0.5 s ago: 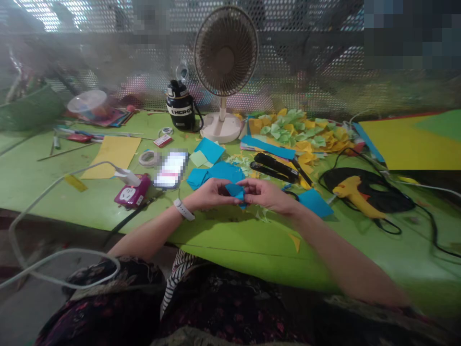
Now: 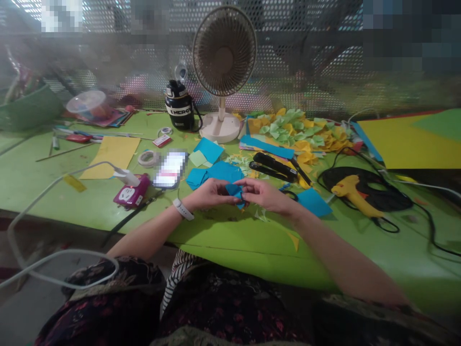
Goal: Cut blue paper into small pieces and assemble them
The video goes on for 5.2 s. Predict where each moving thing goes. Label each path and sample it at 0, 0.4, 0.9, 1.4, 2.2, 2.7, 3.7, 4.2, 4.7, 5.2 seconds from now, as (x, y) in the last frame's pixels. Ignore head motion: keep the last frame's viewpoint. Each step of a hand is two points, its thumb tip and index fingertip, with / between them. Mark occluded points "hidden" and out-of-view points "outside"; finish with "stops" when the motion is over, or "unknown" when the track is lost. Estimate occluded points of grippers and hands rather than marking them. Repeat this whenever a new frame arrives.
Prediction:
folded blue paper piece: (235, 191) (236, 192) (239, 182) (239, 182) (240, 182) (240, 179) (238, 180) (238, 180) (234, 178) (232, 177)
left hand: (240, 202)/(230, 200) (239, 195)/(225, 197) (238, 185)/(235, 182) (230, 185)/(240, 177) (231, 186)/(242, 180) (233, 186)/(237, 179) (234, 184)/(236, 173) (235, 183)/(235, 172) (235, 183)/(235, 168) (234, 182)/(232, 165)
right hand: (238, 197)/(230, 188) (240, 197)/(231, 185) (242, 187)/(237, 173) (236, 193)/(234, 171) (242, 186)/(239, 171) (242, 184)/(241, 170) (242, 184)/(245, 178) (244, 183)/(244, 179) (245, 183)/(237, 180) (239, 190)/(230, 183)

